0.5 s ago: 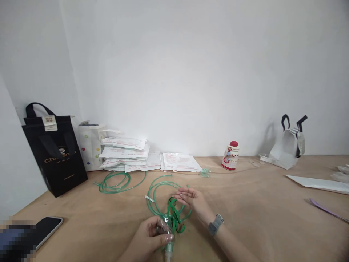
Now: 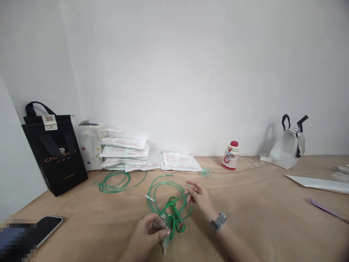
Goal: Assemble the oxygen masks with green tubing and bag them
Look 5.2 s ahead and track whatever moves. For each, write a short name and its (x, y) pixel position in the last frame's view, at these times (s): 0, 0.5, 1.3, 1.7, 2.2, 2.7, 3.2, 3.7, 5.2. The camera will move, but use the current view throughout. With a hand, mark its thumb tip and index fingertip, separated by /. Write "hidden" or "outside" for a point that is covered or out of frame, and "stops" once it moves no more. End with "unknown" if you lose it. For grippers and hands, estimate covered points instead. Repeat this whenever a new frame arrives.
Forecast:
clear oxygen mask: (160, 229) (159, 225) (161, 216) (158, 208) (162, 213) (162, 215) stops
green elastic strap: (174, 217) (174, 216) (174, 216) (172, 218) (169, 228) stops
left hand: (170, 230)/(164, 228) (168, 231)/(165, 222) (163, 221)/(162, 213) (159, 215)/(161, 206) (160, 217)/(161, 209) (160, 221)/(163, 214) (162, 221)/(168, 219) (161, 220)/(166, 219) (164, 222)/(162, 216)
right hand: (186, 187)/(187, 182) (190, 185)/(192, 181) (191, 183)/(191, 181) (183, 191)/(184, 191) (171, 212)/(169, 209) (171, 218)/(166, 219) (172, 217)/(168, 218) (175, 215)/(172, 224) (170, 214)/(166, 221)

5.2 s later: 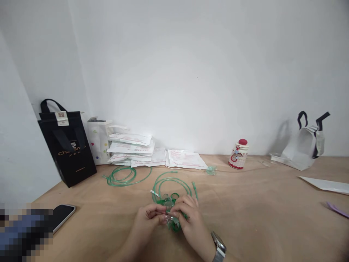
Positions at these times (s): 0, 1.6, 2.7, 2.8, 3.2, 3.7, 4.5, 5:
clear oxygen mask: (170, 211) (167, 210) (171, 199) (171, 199) (164, 211) (170, 218) (171, 215) (160, 205)
green elastic strap: (174, 225) (174, 222) (174, 219) (174, 219) (163, 216) (174, 215) (183, 201) (191, 188)
left hand: (169, 217)/(167, 211) (164, 214)/(161, 220) (167, 210)/(161, 217) (168, 212)/(163, 218) (164, 203)/(166, 207) (174, 221)/(173, 220) (172, 218)/(169, 218) (162, 205)/(157, 207)
right hand: (175, 209)/(171, 216) (176, 213)/(173, 208) (183, 199)/(184, 210) (183, 200)/(184, 211) (169, 225)/(172, 229) (174, 198)/(173, 215) (190, 186)/(190, 187) (214, 172)/(219, 171)

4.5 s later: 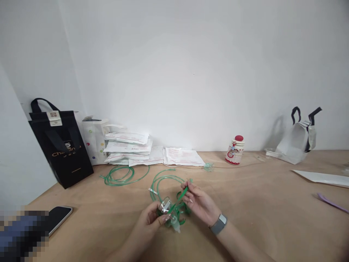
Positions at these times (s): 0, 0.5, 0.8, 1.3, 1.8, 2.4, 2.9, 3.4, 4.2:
clear oxygen mask: (169, 212) (158, 203) (157, 202) (166, 205) (168, 218) (162, 203) (168, 206) (168, 208) (169, 212)
green elastic strap: (181, 198) (189, 185) (192, 186) (183, 210) (180, 223) (172, 213) (171, 219) (172, 224) (177, 235)
left hand: (170, 214)/(167, 215) (160, 202)/(155, 205) (160, 201)/(155, 204) (163, 208)/(163, 200) (162, 202)/(168, 213) (160, 199)/(163, 199) (161, 213)/(170, 206) (162, 210)/(171, 205) (163, 213)/(172, 208)
right hand: (188, 182)/(188, 183) (211, 168)/(216, 167) (221, 167)/(224, 169) (188, 186)/(188, 192) (174, 202)/(179, 214) (173, 196)/(174, 204) (169, 206)/(175, 217) (170, 205)/(175, 215) (169, 208)/(175, 217)

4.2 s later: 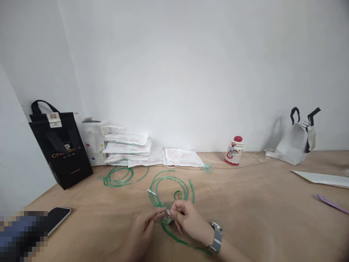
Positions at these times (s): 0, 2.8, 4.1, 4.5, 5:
clear oxygen mask: (167, 213) (162, 231) (169, 236) (163, 210) (155, 203)
green elastic strap: (174, 236) (180, 254) (176, 254) (172, 229) (159, 224)
left hand: (161, 214)/(170, 209) (158, 228)/(161, 240) (165, 234)/(165, 250) (159, 198)/(162, 201) unknown
right hand: (167, 209)/(173, 218) (161, 220)/(161, 217) (178, 195)/(175, 199) (188, 185)/(184, 184) (192, 185)/(190, 186)

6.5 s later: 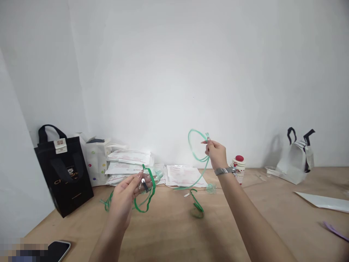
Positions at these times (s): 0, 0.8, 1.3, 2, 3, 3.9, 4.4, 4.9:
clear oxygen mask: (147, 181) (149, 190) (150, 185) (151, 191) (159, 190) (154, 182) (190, 152) (179, 159)
green elastic strap: (149, 191) (144, 199) (144, 194) (149, 194) (157, 200) (151, 199) (189, 148) (176, 170)
coiled green tubing: (200, 151) (181, 198) (178, 199) (180, 202) (185, 199) (181, 210) (193, 188) (185, 195)
left hand: (143, 174)/(146, 173) (140, 177)/(144, 177) (142, 176)/(144, 180) (160, 199)/(153, 188) (167, 195)/(162, 191) (157, 186)/(150, 179) (176, 197)/(179, 228) (161, 180)/(167, 183)
right hand: (215, 136)/(210, 141) (188, 189)/(180, 184) (183, 189)/(174, 184) (182, 190)/(176, 195) (191, 190)/(183, 197) (183, 180)/(176, 182) (212, 165)/(208, 161) (209, 170)/(203, 169)

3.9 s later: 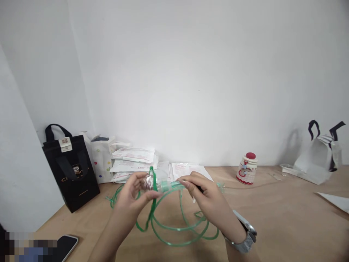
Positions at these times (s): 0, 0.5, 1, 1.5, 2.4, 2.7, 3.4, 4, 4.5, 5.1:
clear oxygen mask: (155, 182) (195, 150) (183, 157) (170, 171) (164, 163) (170, 165) (164, 209) (160, 226) (157, 241) (157, 242)
green elastic strap: (152, 200) (193, 146) (179, 169) (169, 185) (164, 163) (171, 171) (173, 218) (160, 231) (150, 247) (150, 251)
coiled green tubing: (183, 217) (198, 191) (189, 199) (185, 210) (171, 200) (173, 203) (182, 207) (178, 205) (181, 219) (181, 233)
left hand: (158, 186)/(151, 178) (180, 197)/(183, 230) (164, 179)/(170, 183) (172, 212)/(171, 220) (140, 170)/(153, 174) (153, 178)/(151, 193) (155, 199)/(147, 210) (148, 189)/(150, 203) (161, 199)/(167, 212) (171, 217)/(172, 209)
right hand: (186, 181)/(179, 182) (220, 165)/(215, 160) (216, 171)/(210, 169) (202, 175)/(199, 180) (190, 170)/(187, 172) (200, 169)/(194, 173) (187, 180)/(178, 178) (188, 191)/(181, 194) (179, 199)/(170, 183) (173, 198)/(168, 201)

